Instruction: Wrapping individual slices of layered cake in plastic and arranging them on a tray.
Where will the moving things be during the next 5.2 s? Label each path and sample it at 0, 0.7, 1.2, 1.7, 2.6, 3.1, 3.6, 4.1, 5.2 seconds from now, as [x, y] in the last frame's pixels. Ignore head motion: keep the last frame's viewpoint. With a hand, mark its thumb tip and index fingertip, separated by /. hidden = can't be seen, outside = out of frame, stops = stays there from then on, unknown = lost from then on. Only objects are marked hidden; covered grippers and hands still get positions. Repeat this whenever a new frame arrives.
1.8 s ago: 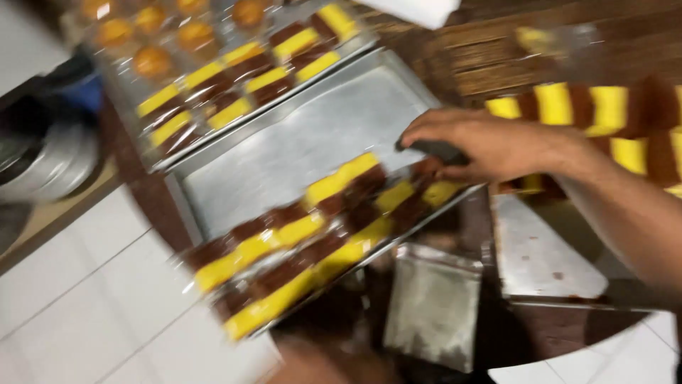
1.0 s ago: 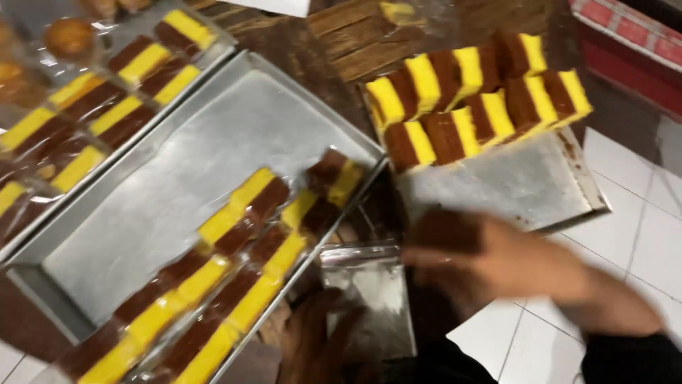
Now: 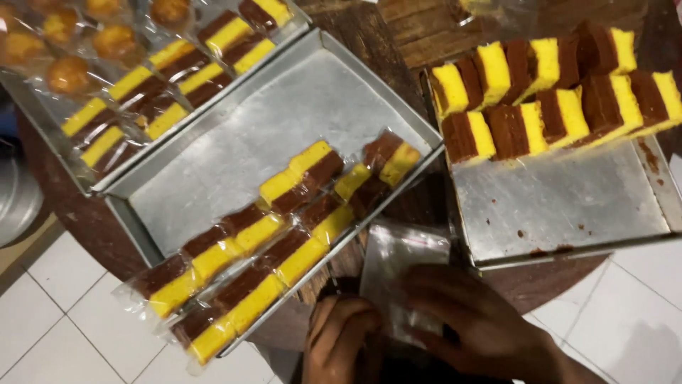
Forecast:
wrapped yellow and brown cake slice: [109, 151] [109, 151] [109, 151] [93, 164] [90, 161] [118, 119] [302, 110] [332, 138] [344, 150]
left hand: [383, 327]/[381, 327] outside unknown
right hand: [415, 342]/[401, 304] [292, 292]/[260, 253] [108, 149]/[91, 139] [89, 180]/[90, 146] [77, 164]/[63, 118] [126, 115]/[93, 80] [312, 106]/[293, 77] [335, 131]/[316, 123] [267, 85]/[250, 75]

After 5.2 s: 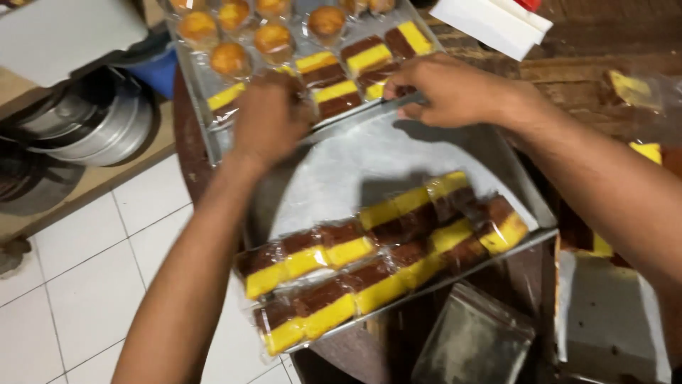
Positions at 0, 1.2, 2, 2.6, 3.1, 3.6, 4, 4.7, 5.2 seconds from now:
wrapped yellow and brown cake slice: [282, 77] [252, 43] [487, 175] [485, 168] stops
wrapped yellow and brown cake slice: [226, 103] [197, 86] [413, 146] [460, 157] [530, 201] [526, 203] [546, 216] [513, 214] [513, 214]
left hand: [299, 109]/[301, 97] [221, 97]/[189, 76] [422, 165]/[415, 138] [475, 160]/[449, 142] [526, 248]/[506, 201] [517, 250]/[515, 216] [478, 227]/[474, 222] [326, 309]/[349, 287] [365, 306]/[365, 318]
right hand: [403, 112]/[389, 98] [250, 41]/[247, 24] [499, 165]/[462, 165] [507, 173]/[471, 128] [543, 215]/[509, 197] [545, 206]/[511, 199] [553, 246]/[520, 193] [434, 287]/[390, 243] [426, 282]/[385, 244]

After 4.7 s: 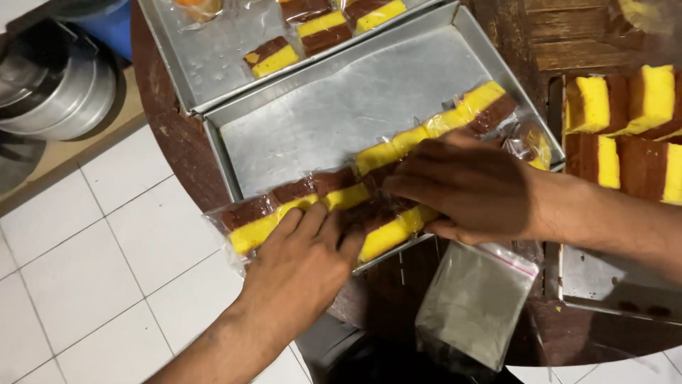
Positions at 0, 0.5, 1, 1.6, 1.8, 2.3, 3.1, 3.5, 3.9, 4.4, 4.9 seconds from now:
wrapped yellow and brown cake slice: [526, 144] [526, 144] [526, 144] [526, 144] hidden hidden hidden [539, 151] [572, 128] [577, 117] [553, 144]
left hand: [324, 261]/[348, 237] [367, 252]/[367, 265] [362, 253]/[365, 262] [351, 274]/[360, 266] [343, 252]/[373, 242] [389, 237]/[399, 203] [374, 244]/[397, 202] [480, 201]/[490, 144] [503, 207]/[476, 153] [507, 204]/[486, 152] [489, 206]/[481, 157]
right hand: [437, 232]/[390, 187] [428, 227]/[384, 188] [428, 224]/[380, 191] [413, 251]/[380, 206] [454, 213]/[418, 177] [470, 205]/[423, 180] [463, 204]/[431, 181] [562, 218]/[489, 132] [570, 154]/[545, 113] [578, 148]/[557, 91] [537, 178]/[511, 133]

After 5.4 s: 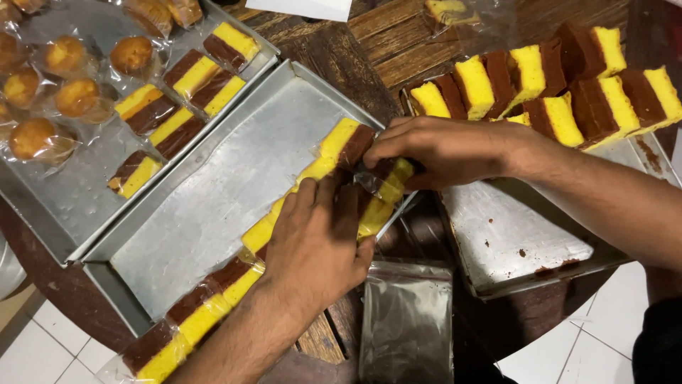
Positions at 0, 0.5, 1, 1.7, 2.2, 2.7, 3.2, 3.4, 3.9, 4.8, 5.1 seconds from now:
left hand: [369, 244]/[350, 191] [378, 233]/[357, 192] [297, 238]/[272, 218] [247, 360]/[219, 308] [270, 353]/[257, 312] [267, 349]/[257, 312] [233, 318]/[208, 289] [238, 313]/[218, 277] [238, 298]/[222, 272] [271, 269]/[247, 240] [227, 267]/[209, 249]
right hand: [407, 194]/[364, 175] [414, 195]/[368, 172] [412, 193]/[364, 160] [402, 201]/[354, 161] [314, 293]/[262, 293] [311, 299]/[265, 288] [290, 260]/[239, 240] [306, 248]/[239, 230] [291, 255]/[239, 241] [309, 240]/[256, 211] [299, 236]/[252, 213]

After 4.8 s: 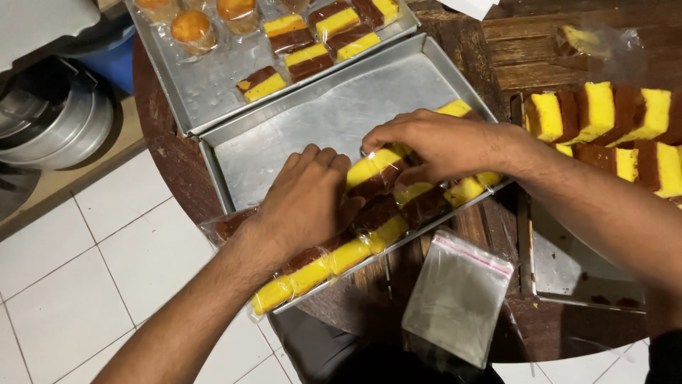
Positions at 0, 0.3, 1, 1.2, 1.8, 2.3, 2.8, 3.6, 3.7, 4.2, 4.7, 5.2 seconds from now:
left hand: [361, 204]/[345, 173] [331, 184]/[320, 165] [231, 263]/[225, 215] [234, 260]/[231, 234] [236, 253]/[237, 228] [235, 249]/[237, 221] [233, 248]/[231, 209] [279, 220]/[276, 182] [326, 225]/[325, 166] [363, 296]/[359, 236] [269, 322]/[259, 333] [466, 350]/[457, 328]
right hand: [403, 191]/[363, 151] [398, 183]/[364, 149] [303, 229]/[266, 200] [297, 231]/[267, 214] [297, 232]/[268, 211] [303, 226]/[269, 210] [347, 209]/[297, 196] [400, 166]/[372, 126] [464, 165]/[444, 120] [550, 260]/[539, 213] [569, 298]/[579, 284] [570, 288]/[581, 283]

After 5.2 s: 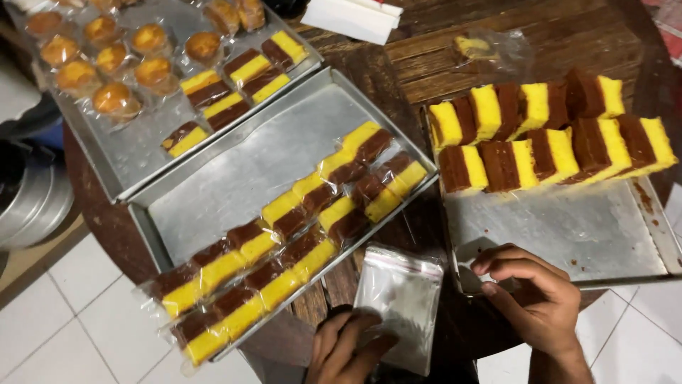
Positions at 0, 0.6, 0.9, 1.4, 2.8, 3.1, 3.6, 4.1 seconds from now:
stack of clear plastic bags: [397, 306] [386, 313] [381, 303] [384, 294] [392, 319] [383, 310] [377, 301] [377, 287]
left hand: [398, 365]/[393, 343] [356, 338]/[361, 333] [359, 332]/[363, 329] [363, 334]/[368, 322] [373, 324]/[361, 307] [370, 308]/[359, 293] [366, 312]/[352, 303] [359, 295]/[346, 267]
right hand: [482, 285]/[488, 279] [467, 304]/[473, 291] [414, 333]/[412, 312] [395, 318]/[389, 312] [423, 299]/[425, 286] [410, 284]/[406, 265] [391, 278]/[393, 273] [409, 251]/[412, 252]

